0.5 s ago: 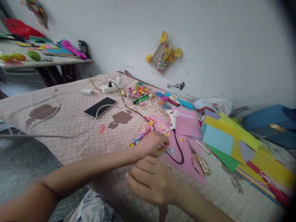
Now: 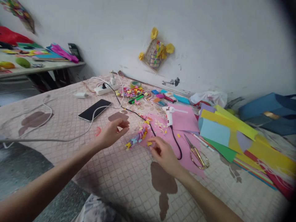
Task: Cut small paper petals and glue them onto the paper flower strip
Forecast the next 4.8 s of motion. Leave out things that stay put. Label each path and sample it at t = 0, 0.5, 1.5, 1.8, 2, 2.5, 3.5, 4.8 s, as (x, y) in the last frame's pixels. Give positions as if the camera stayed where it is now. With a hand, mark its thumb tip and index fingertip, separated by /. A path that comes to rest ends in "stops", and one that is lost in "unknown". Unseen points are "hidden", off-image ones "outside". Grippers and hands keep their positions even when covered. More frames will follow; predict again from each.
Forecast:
multicolored paper flower strip: (140, 136) (141, 134) (132, 122) stops
left hand: (130, 128)/(130, 125) (139, 136)/(140, 130) (131, 123)/(130, 119) (124, 115)/(122, 116) (122, 113)/(116, 117) (116, 109)/(113, 119) (179, 168)/(176, 172) (177, 156)/(178, 160)
right hand: (152, 149)/(147, 143) (154, 145)/(151, 142) (175, 143)/(171, 141) (187, 146)/(183, 144) (172, 171)/(169, 171) (158, 190)/(161, 192) (159, 181)/(156, 180) (193, 144)/(188, 140)

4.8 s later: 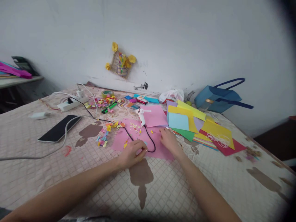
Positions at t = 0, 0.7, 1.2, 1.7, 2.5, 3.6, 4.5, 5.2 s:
gold-handled scissors: (168, 141) (168, 141) (168, 141) (168, 141) hidden (146, 144) (140, 152) (140, 150)
small pink paper piece: hidden (144, 143) (144, 140) (139, 140) (140, 138) (140, 137) (136, 133) (136, 133)
left hand: (146, 150)/(148, 153) (144, 139)/(142, 142) (143, 138)/(142, 139) (142, 140)/(139, 142) (140, 137)/(138, 141) (140, 136)/(137, 139) (138, 131)/(133, 134) (137, 131)/(133, 134)
right hand: (162, 136)/(159, 134) (145, 144)/(143, 143) (147, 142)/(147, 141) (171, 135)/(173, 136) unknown

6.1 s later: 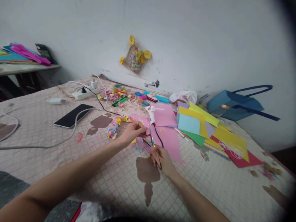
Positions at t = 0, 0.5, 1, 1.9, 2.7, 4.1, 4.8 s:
left hand: (149, 128)/(144, 130) (149, 129)/(144, 130) (149, 129)/(144, 131) (151, 133)/(146, 135) (151, 134)/(146, 135) stops

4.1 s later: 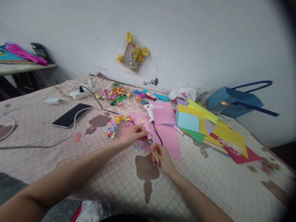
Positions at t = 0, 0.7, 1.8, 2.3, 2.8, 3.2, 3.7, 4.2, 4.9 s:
gold-handled scissors: (154, 146) (154, 145) (160, 139) (166, 135) (164, 136) (163, 137) (159, 140) (158, 140) (152, 144)
small pink paper piece: (148, 134) (149, 134) (150, 141) (153, 136) (152, 144) (153, 145) (150, 139) (150, 139) (146, 128)
left hand: (150, 133)/(145, 135) (150, 134)/(146, 135) (152, 137)/(150, 136) (152, 139)/(149, 140) (153, 143)/(149, 146) (152, 146)/(150, 147) (151, 138)/(148, 138) (151, 137)/(147, 139) (147, 127)/(142, 129)
right hand: (150, 145)/(151, 154) (150, 145)/(152, 155) (153, 143)/(155, 146) (160, 136)/(160, 142) (157, 140)/(159, 143) (159, 137)/(160, 146) (154, 141)/(153, 147) (153, 140)/(152, 146) (150, 145)/(150, 153)

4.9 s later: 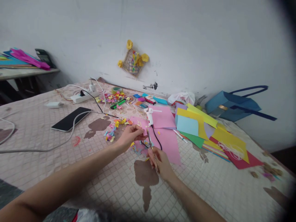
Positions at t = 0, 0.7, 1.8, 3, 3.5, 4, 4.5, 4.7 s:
left hand: (146, 131)/(141, 133) (146, 132)/(142, 133) (146, 131)/(142, 133) (149, 135)/(145, 137) stops

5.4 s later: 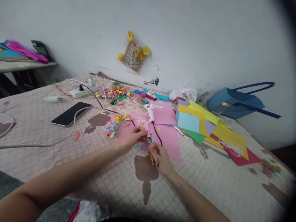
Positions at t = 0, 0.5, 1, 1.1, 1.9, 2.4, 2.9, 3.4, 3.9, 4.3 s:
gold-handled scissors: (153, 145) (153, 145) (153, 145) (153, 145) (153, 145) (153, 145) (153, 144) (158, 141) (163, 139) (165, 139)
small pink paper piece: (148, 133) (149, 133) (149, 133) (149, 134) (149, 135) (149, 135) (149, 135) (149, 135) (153, 139) (156, 148)
left hand: (149, 132)/(146, 134) (149, 132)/(145, 135) (149, 133)/(145, 135) (149, 133)/(145, 135) (149, 133)/(146, 136) (150, 134)/(146, 136) (150, 134)/(146, 136) (150, 134)/(147, 137) (154, 141)/(150, 142) (157, 150)/(153, 150)
right hand: (150, 144)/(150, 154) (150, 144)/(150, 154) (150, 144)/(150, 154) (150, 144)/(150, 154) (150, 144)/(150, 154) (150, 143)/(151, 153) (150, 144)/(151, 154) (161, 138)/(151, 149) (159, 139)/(157, 147) (157, 142)/(159, 147)

